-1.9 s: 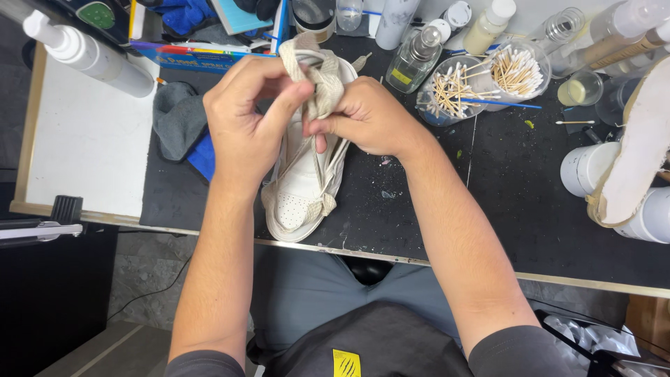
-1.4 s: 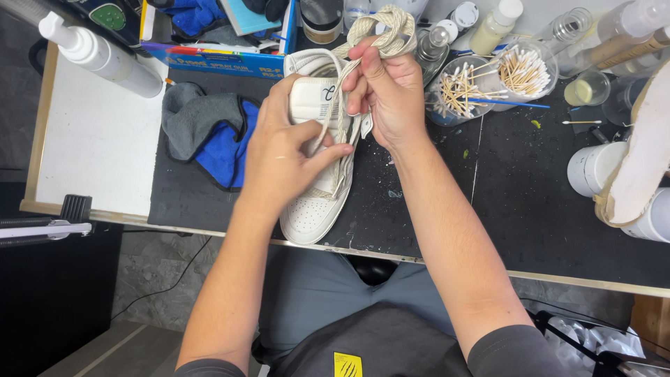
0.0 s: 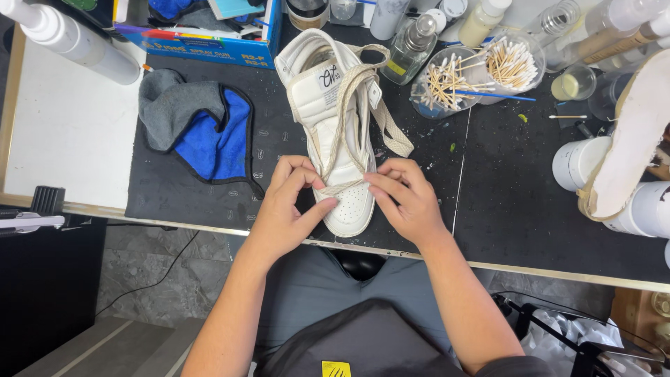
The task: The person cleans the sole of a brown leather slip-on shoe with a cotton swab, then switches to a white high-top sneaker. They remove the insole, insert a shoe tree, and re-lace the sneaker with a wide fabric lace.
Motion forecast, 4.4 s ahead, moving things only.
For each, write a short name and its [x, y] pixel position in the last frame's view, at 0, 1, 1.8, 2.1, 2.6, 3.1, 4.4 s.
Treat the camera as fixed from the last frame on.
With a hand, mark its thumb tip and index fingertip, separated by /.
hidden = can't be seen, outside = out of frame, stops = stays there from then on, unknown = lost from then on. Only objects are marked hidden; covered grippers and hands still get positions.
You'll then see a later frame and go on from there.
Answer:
wide cream fabric shoelace: [354, 105] [355, 106] [354, 109] [353, 110] [349, 113] [368, 121] [375, 123]
left hand: [332, 200]/[320, 187] [320, 195]/[313, 181] [331, 199]/[313, 177] [326, 189]/[321, 180] [314, 190]/[315, 184] [319, 185]/[315, 177] [356, 159]/[349, 139]
right hand: [373, 191]/[372, 178] [354, 197]/[352, 186] [349, 192]/[352, 190] [348, 191]/[350, 186] [335, 160]/[349, 156] [348, 146]/[353, 144] [373, 146]/[365, 138]

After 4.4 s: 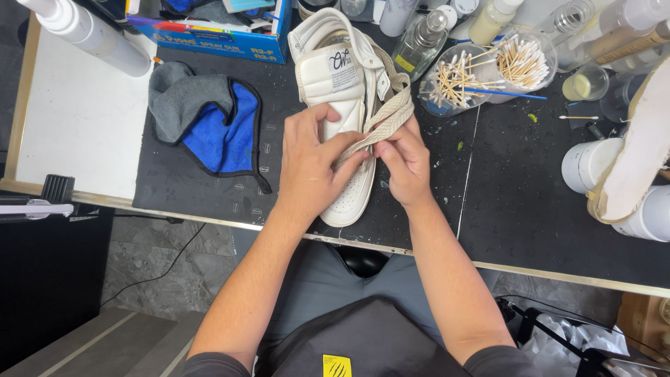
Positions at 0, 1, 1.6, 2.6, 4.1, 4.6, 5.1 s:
wide cream fabric shoelace: [383, 121] [357, 129] [405, 156] [384, 125] [382, 103] [383, 102] [378, 140]
left hand: [363, 158]/[357, 137] [318, 133]/[315, 135] [385, 154]/[394, 136] [332, 167]/[332, 152] [337, 193]/[331, 177] [334, 191]/[331, 180] [338, 183]/[337, 171]
right hand: [380, 145]/[372, 137] [368, 160]/[364, 145] [356, 181]/[360, 158] [358, 137]/[351, 131] [358, 173]/[344, 165] [351, 174]/[347, 163] [367, 157]/[366, 153]

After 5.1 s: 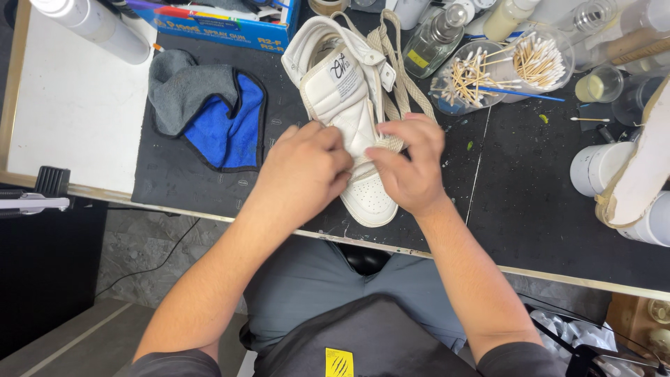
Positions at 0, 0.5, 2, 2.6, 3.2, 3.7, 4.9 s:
wide cream fabric shoelace: [389, 136] [390, 135] [389, 150] [370, 154] [351, 161] [381, 177] [387, 189]
left hand: [346, 180]/[345, 167] [357, 170]/[359, 162] [304, 100]/[292, 87] [279, 169]/[285, 156] [102, 77]/[81, 71] [366, 167]/[371, 157] [380, 162]/[375, 142]
right hand: [376, 153]/[377, 149] [386, 166]/[394, 152] [411, 191]/[422, 187] [442, 168]/[453, 152] [445, 169]/[465, 152] [392, 162]/[383, 148] [387, 159]/[385, 148]

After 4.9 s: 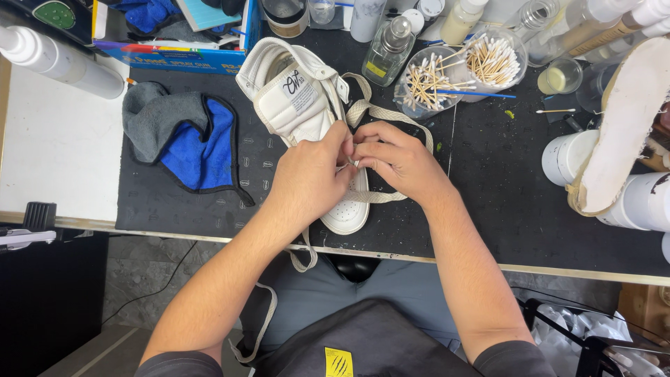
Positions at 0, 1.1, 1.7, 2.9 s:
wide cream fabric shoelace: [361, 193] [334, 180] [324, 176] [328, 171]
left hand: [351, 168]/[344, 150] [319, 169]/[314, 160] [313, 164]/[303, 160] [302, 165]/[287, 166]
right hand: [360, 165]/[356, 154] [356, 172]/[356, 160] [349, 190]/[348, 175] [358, 161]/[374, 160]

